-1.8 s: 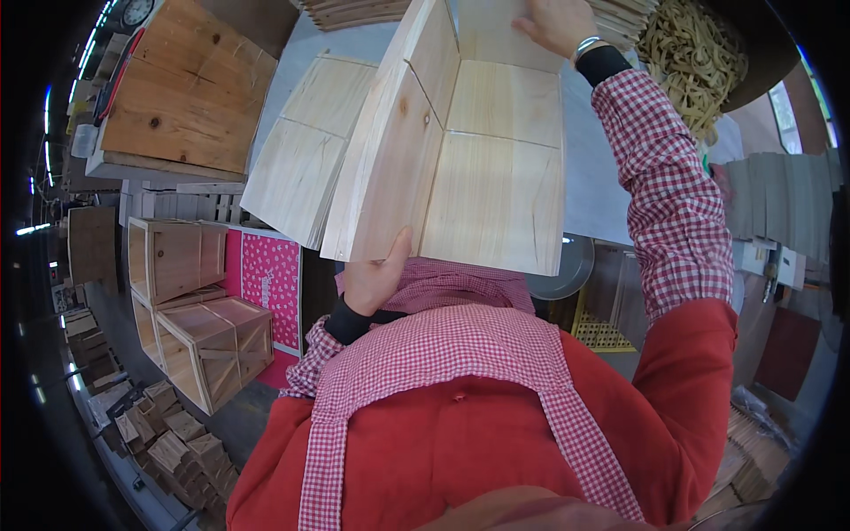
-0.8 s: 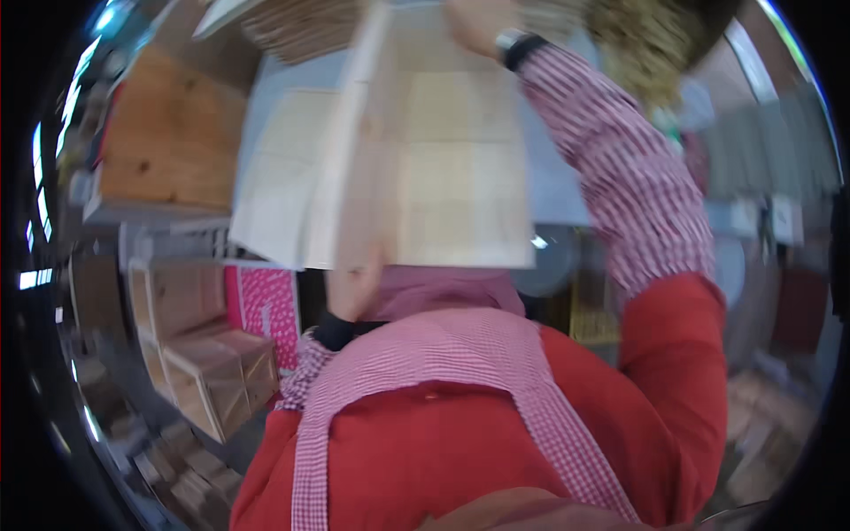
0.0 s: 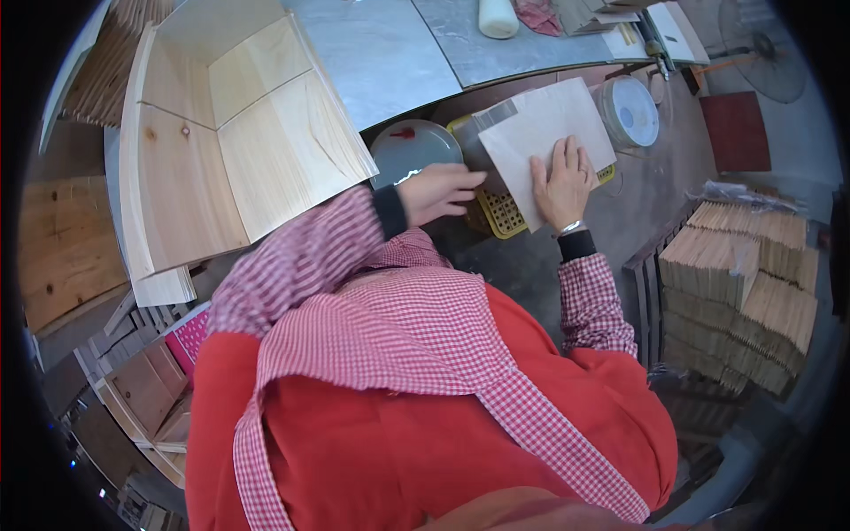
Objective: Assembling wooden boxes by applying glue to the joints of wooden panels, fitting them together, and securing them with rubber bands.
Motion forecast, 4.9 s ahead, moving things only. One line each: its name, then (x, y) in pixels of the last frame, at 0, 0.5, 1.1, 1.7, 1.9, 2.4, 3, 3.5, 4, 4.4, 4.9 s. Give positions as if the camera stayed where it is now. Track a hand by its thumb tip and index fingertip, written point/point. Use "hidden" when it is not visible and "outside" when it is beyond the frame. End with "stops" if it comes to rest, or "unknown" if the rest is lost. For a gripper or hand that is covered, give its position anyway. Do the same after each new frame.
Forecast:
partly assembled wooden box: (232, 133) (232, 133) (232, 133) (229, 132) (231, 130) (222, 132) (187, 143) (187, 143) (187, 143) (187, 143) (252, 117)
thin plywood divider: (545, 143) (461, 126) (206, 87) (222, 75) (224, 73) (222, 76) (239, 63) stops
cross-braced wooden side panel: hidden hidden hidden hidden hidden hidden hidden hidden hidden outside (400, 30)
left hand: (475, 176)/(478, 174) (401, 155)/(417, 146) (264, 275)/(270, 258) (240, 239)/(213, 222) (254, 223)/(241, 217) (250, 219)/(251, 232) (162, 234)/(160, 202) unknown
right hand: (539, 163)/(564, 142) (513, 111)/(545, 79) (263, 41)/outside (257, 36)/(264, 6) (252, 43)/(262, 13) (244, 49)/(257, 17) outside (340, 50)/(341, 11) unknown

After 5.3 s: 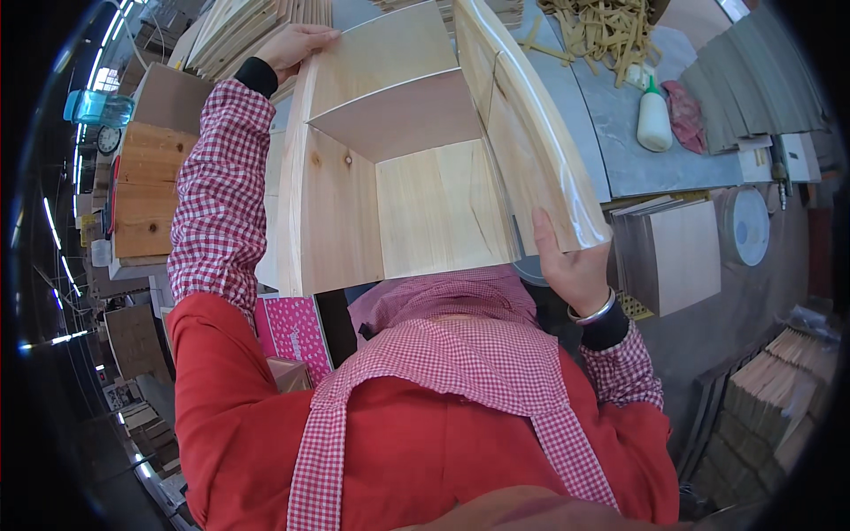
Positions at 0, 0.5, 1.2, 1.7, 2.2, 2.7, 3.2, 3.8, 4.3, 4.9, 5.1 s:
partly assembled wooden box: (398, 159) (411, 152) (423, 151) (428, 148) (423, 153) (426, 158) (426, 161) (428, 159) (428, 163) (430, 160) (436, 154)
thin plywood divider: (401, 117) (401, 117) (401, 117) (401, 117) (401, 117) (407, 118) (410, 116) (415, 110) (418, 112) (417, 105) (415, 102)
cross-braced wooden side panel: (529, 133) (511, 133) (506, 125) (509, 127) (498, 125) (502, 129) (504, 131) (505, 131) (506, 134) (509, 128) (512, 128)
left hand: (335, 34)/(341, 36) (338, 35)/(343, 38) (346, 35)/(349, 39) (351, 31)/(356, 34) (342, 35)/(344, 37) (361, 97)/(362, 94) (361, 97)/(364, 95) (362, 90)/(358, 92) (361, 97)/(350, 102) (350, 79)/(342, 76) (313, 75)/(332, 65)
right hand: (540, 218)/(553, 188) (522, 241)/(539, 192) (514, 240)/(523, 220) (518, 238)/(524, 222) (512, 228)/(518, 219) (512, 227)/(521, 214) (513, 228)/(523, 212) (513, 226)/(522, 206) (513, 232)/(520, 207) (521, 241)/(528, 203) (554, 225)/(547, 186)

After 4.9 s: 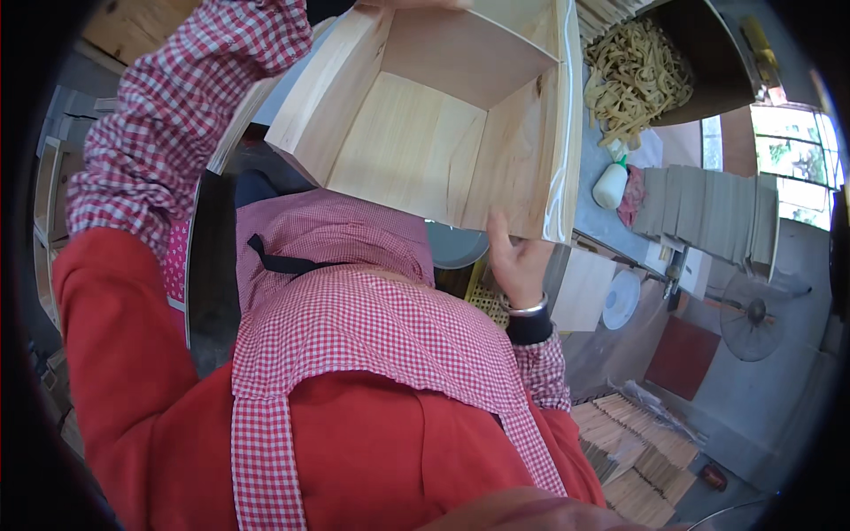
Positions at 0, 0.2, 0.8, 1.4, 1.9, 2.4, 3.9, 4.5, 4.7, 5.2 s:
partly assembled wooden box: (432, 104) (437, 102) (431, 111) (466, 108) (461, 100) (461, 100) (432, 136) (431, 124) (431, 107) (461, 108)
framed wooden panel: (239, 126) (239, 126) (239, 126) (227, 74) (163, 71) hidden (436, 76) (484, 91) (472, 77) (497, 100)
left hand: outside outside (360, 32)/(375, 34) (191, 118)/(178, 123) (175, 101)/(184, 77) (476, 38)/outside (324, 129)/(338, 75) (294, 115)/(311, 67) (286, 117)/(303, 66) (263, 132)/(288, 81)
right hand: (495, 219)/(516, 191) (530, 221)/(537, 187) (551, 110)/(540, 104) (591, 187)/(586, 168) (651, 195)/(654, 171) (588, 168)/(623, 48) (533, 162)/(503, 102) (487, 154)/(485, 113) (530, 216)/(566, 175) (535, 231)/(569, 201)

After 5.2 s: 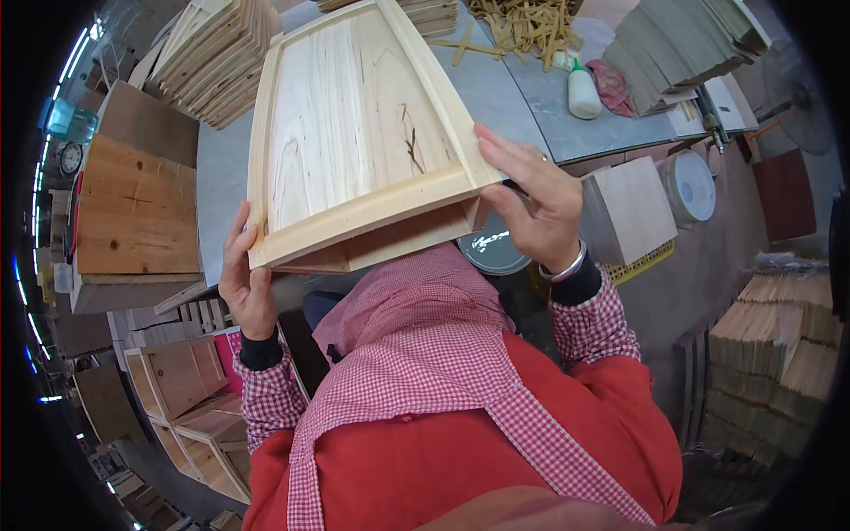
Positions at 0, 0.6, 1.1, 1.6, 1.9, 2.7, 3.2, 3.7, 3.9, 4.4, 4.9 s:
partly assembled wooden box: (365, 153) (356, 144) (356, 144) (356, 144) (356, 144) (356, 144) (410, 187) (381, 150) (372, 137) (336, 132) (288, 152)
framed wooden panel: (361, 133) (343, 124) (343, 124) (343, 124) (343, 124) (343, 124) (406, 152) (371, 126) (362, 113) (329, 114) (276, 136)
tan rubber band: hidden hidden hidden outside (253, 50) (266, 224) (402, 146) (374, 157) (376, 169) (352, 129) (369, 123)
left hand: (260, 264)/(252, 225) (249, 281)/(246, 249) (264, 274)/(261, 252) (229, 269)/(230, 246) (222, 209)/(156, 170) (257, 292)/(232, 299) (329, 285)/(331, 267) (319, 272)/(316, 259) (292, 256)/(284, 237) (480, 179)/(491, 157) (413, 216)/(417, 181)
right hand: (484, 192)/(488, 145) (481, 58)/(482, 49) (500, 6)/(506, 12) outside (359, 39)/(364, 23) (586, 147)/(593, 155) (523, 202)/(526, 200) (497, 171)/(491, 155) (494, 154)/(496, 135) (463, 39)/(469, 41) (487, 66)/(482, 58)

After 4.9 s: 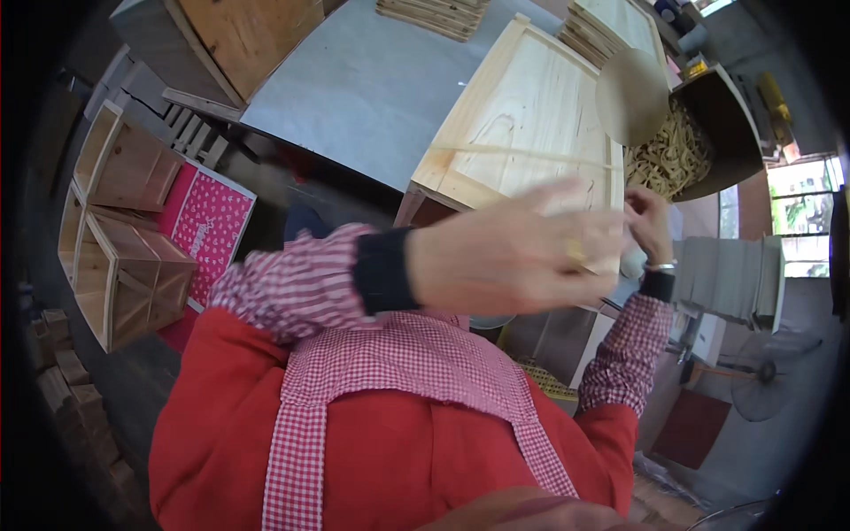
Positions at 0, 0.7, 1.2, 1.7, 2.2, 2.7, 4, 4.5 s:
partly assembled wooden box: (525, 139) (547, 168) (546, 161) (552, 168) (606, 219) (606, 219) (494, 219) (514, 188)
framed wooden panel: (531, 119) (554, 151) (548, 157) (553, 158) (605, 196) (605, 196) (516, 202) (524, 165)
tan rubber band: (525, 154) (592, 74) (582, 134) (582, 134) (582, 134) (582, 134) hidden hidden
tan rubber band: hidden hidden hidden (651, 189) (668, 111) (469, 258) (511, 192) (507, 188)
left hand: (565, 278)/(595, 266) (426, 196)/(447, 161) (396, 196)/(414, 166) (380, 170)/(398, 137) (420, 168)/(435, 70) (429, 252)/(458, 228) (359, 227)/(384, 216) (356, 228)/(386, 217)
right hand: (620, 202)/(620, 193) (583, 59)/(587, 58) (632, 185)/(637, 189) (649, 186)/(651, 190) (679, 148)/(677, 148) (479, 286)/(503, 280) (541, 291)/(545, 293) (541, 293)/(542, 283)

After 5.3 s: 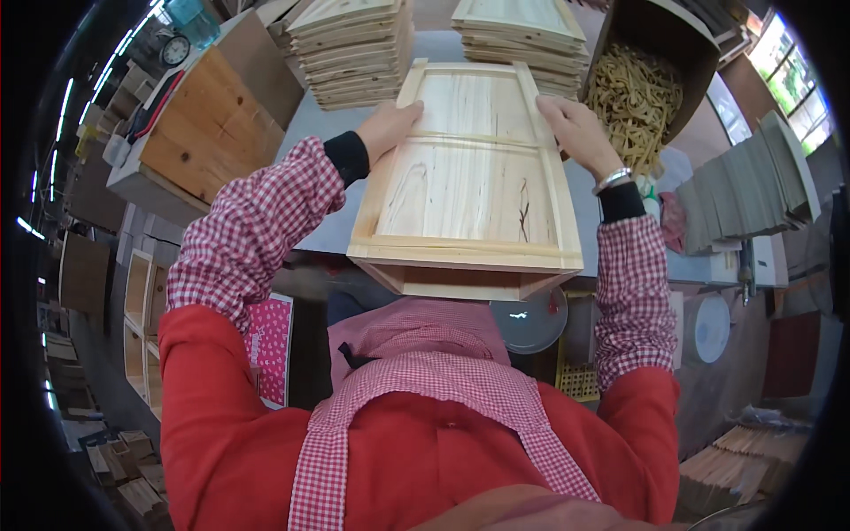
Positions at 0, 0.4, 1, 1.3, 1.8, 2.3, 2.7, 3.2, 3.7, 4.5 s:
partly assembled wooden box: (467, 179) (442, 175) (417, 128) (406, 145) (444, 164) (482, 174) (431, 187) (435, 147) (453, 139) (362, 42)
cross-braced wooden side panel: hidden hidden hidden hidden (500, 134) (545, 155) hidden hidden hidden hidden
framed wooden panel: (467, 166) (442, 174) (411, 156) (406, 174) (417, 183) (455, 186) (431, 182) (441, 155) (471, 167) hidden
tan rubber band: (471, 139) (448, 175) (426, 206) (436, 224) (418, 216) (573, 237) (425, 252) (429, 198) (397, 199) hidden
tan rubber band: (465, 247) (437, 307) (425, 245) (438, 252) (450, 251) (502, 256) (430, 284) (401, 262) (412, 254) hidden
left hand: (423, 104)/(415, 123) (378, 91)/(382, 103) (333, 131)/(342, 138) (327, 161)/(339, 166) (520, 87)/(503, 27) (563, 100)/(548, 72) (491, 39)/(488, 6) (360, 130)/(368, 144) (341, 110)/(345, 119) (318, 151)/(294, 139)
right hand: (538, 98)/(538, 113) (519, 102)/(531, 97) (484, 154)/(524, 109) (478, 174)/(515, 134) (493, 156)/(487, 166) (516, 177)/(516, 190) (566, 91)/(571, 56) (561, 80)/(562, 59) (588, 73)/(584, 65) (584, 140)/(585, 135)

